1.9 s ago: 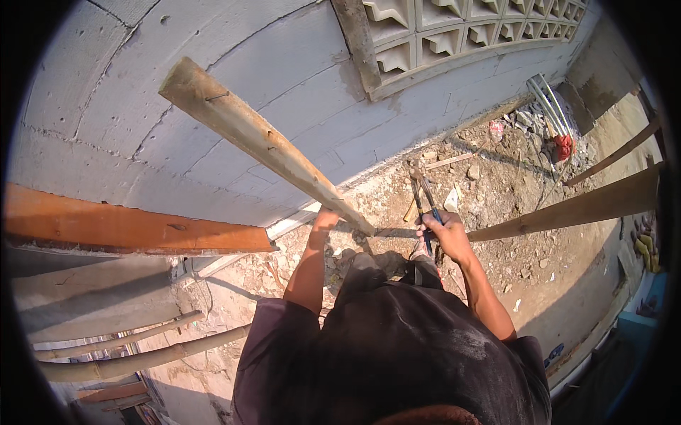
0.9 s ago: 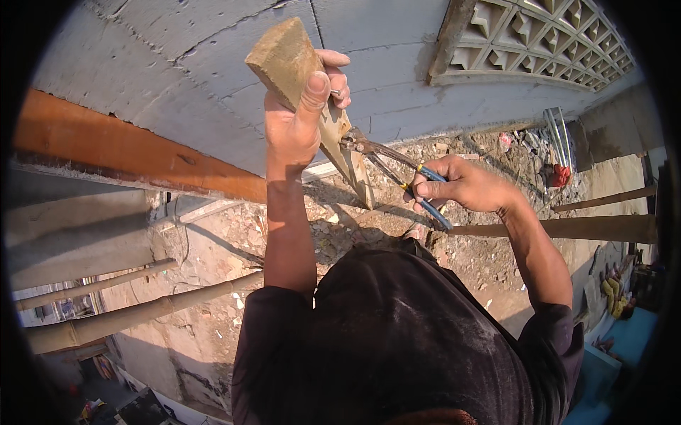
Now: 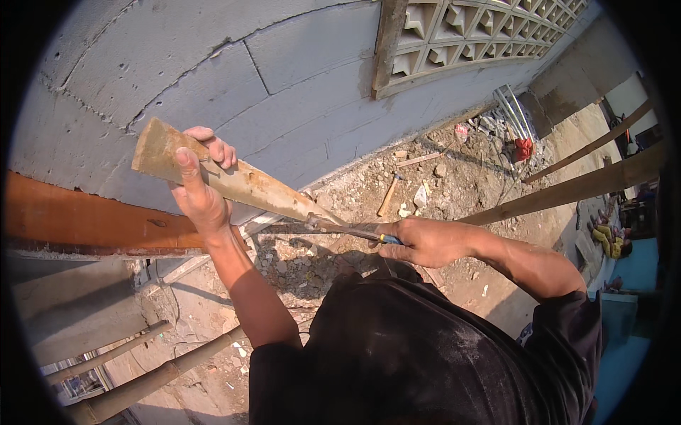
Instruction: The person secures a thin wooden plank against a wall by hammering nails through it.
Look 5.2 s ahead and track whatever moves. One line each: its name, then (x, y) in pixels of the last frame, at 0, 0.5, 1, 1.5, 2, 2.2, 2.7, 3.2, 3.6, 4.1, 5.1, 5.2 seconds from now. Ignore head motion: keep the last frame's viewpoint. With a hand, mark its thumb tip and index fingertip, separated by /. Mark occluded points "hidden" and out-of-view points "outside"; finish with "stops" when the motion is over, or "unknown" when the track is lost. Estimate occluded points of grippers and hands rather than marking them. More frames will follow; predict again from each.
long wooden plank: (243, 183) (253, 184) (308, 172) (340, 127) (335, 110) (319, 140) (261, 184) (225, 205) (219, 203) (249, 182) (245, 177) (241, 188)
blue-handled pincers: (353, 232) (418, 208) (411, 192) (414, 165) (400, 123) (391, 143) (342, 135) (309, 175) (300, 193) (336, 188) (422, 174) (415, 179)
left hand: (175, 157)/(205, 134) (172, 145)/(202, 119) (204, 157)/(228, 121) (243, 96)/(271, 63) (299, 84)/(299, 61) (286, 142)/(289, 83) (209, 209)/(258, 110) (163, 244)/(238, 144) (152, 231)/(236, 148) (196, 210)/(278, 133) (207, 176)/(227, 145) (202, 195)/(229, 159)
right hand: (379, 255)/(381, 242) (416, 216)/(421, 229) (405, 197)/(409, 206) (416, 171)/(416, 176) (439, 142)/(411, 146) (432, 152)/(413, 168) (404, 156)/(395, 139) (374, 193)/(326, 164) (359, 230)/(322, 189) (387, 232)/(379, 198) (416, 177)/(416, 180) (413, 184)/(414, 187)

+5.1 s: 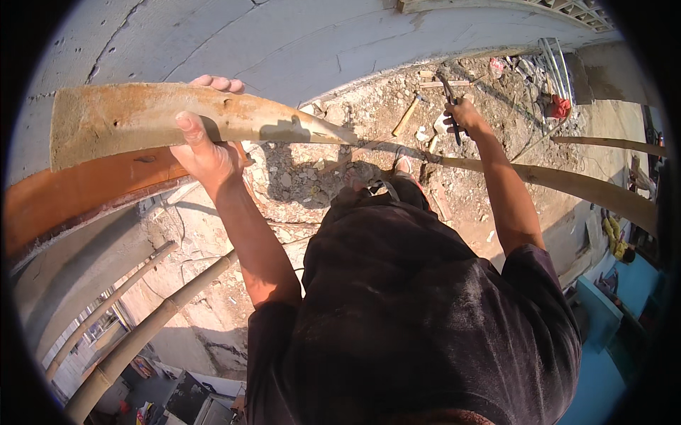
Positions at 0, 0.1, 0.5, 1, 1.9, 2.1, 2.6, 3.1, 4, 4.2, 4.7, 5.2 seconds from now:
long wooden plank: (218, 115) (214, 128) (250, 106) (285, 139) (279, 145) (277, 125) (293, 109) (227, 161) (251, 84) (249, 77) (283, 58) (278, 77)
blue-handled pincers: (451, 104) (442, 108) (408, 119) (393, 125) (381, 131) (380, 139) (377, 135) (424, 148) (448, 119) (457, 125) (399, 135) (379, 129)
left hand: (161, 133)/(199, 76) (161, 154)/(203, 91) (182, 172)/(258, 90) (236, 220)/(321, 121) (290, 127)/(282, 112) (291, 95)/(288, 92) (233, 97)/(266, 80) (138, 222)/(165, 164) (273, 64)/(261, 76) (269, 50)/(257, 66) (330, 62)/(330, 56) (330, 81)/(335, 75)
right hand: (445, 106)/(444, 109) (439, 113)/(440, 116) (418, 130)/(409, 131) (420, 130)/(403, 126) (414, 134)/(398, 127) (409, 145)/(407, 137) (410, 137)/(408, 134) (454, 142)/(447, 137) (446, 124)/(444, 130) (450, 131)/(447, 136) (404, 144)/(399, 147) (388, 143)/(384, 147)

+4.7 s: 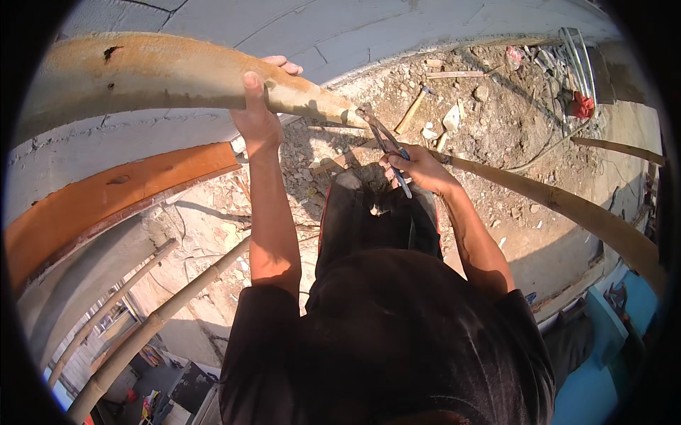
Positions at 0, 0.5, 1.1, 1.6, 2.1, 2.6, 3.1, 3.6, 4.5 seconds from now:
long wooden plank: (202, 76) (200, 103) (207, 151) (218, 129) (253, 99) (317, 100) (333, 100) (351, 114) (343, 104)
blue-handled pincers: (386, 143) (357, 140) (347, 164) (364, 165) (377, 193) (423, 126) (414, 104) (412, 109) (395, 136)
left hand: (254, 72)/(275, 57) (259, 98)/(285, 80) (242, 153)/(277, 109) (276, 130)/(305, 96) (201, 95)/(239, 73) (286, 138)/(259, 54) (311, 85)/(319, 62) (328, 74)/(342, 67) (309, 65)/(322, 60)
right hand: (392, 155)/(387, 157) (366, 158)/(364, 160) (351, 182)/(353, 190) (369, 181)/(364, 192) (407, 205)/(405, 196) (421, 130)/(425, 133) (416, 111)/(411, 107) (413, 116)/(408, 111) (411, 154)/(407, 146)

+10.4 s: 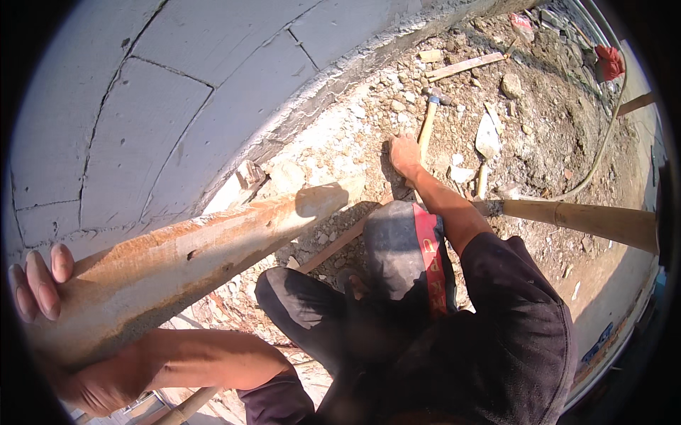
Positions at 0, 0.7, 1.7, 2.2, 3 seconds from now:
right hand: (393, 143)/(392, 142) (413, 129)/(427, 134) unknown

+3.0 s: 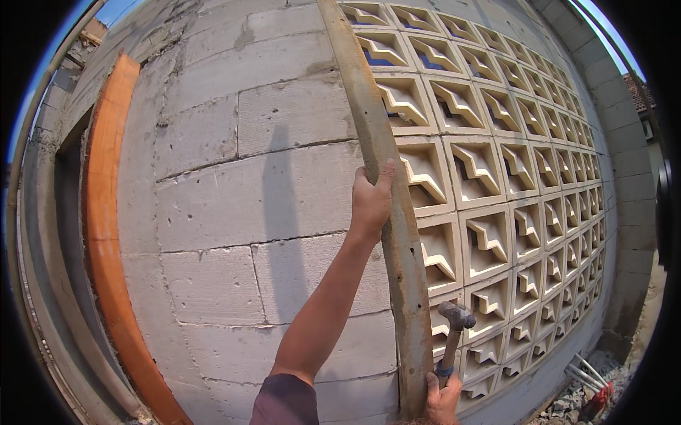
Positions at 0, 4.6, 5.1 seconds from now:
long wooden plank: (396, 212) (403, 272) (399, 218)
wooden-handled hammer: (450, 348) (438, 349) (436, 354)
left hand: (396, 162)/(385, 168) (401, 166)/(357, 136) (406, 172)/(362, 143)
right hand: (432, 375)/(438, 364) (414, 359)/(423, 349) (412, 364)/(425, 354)

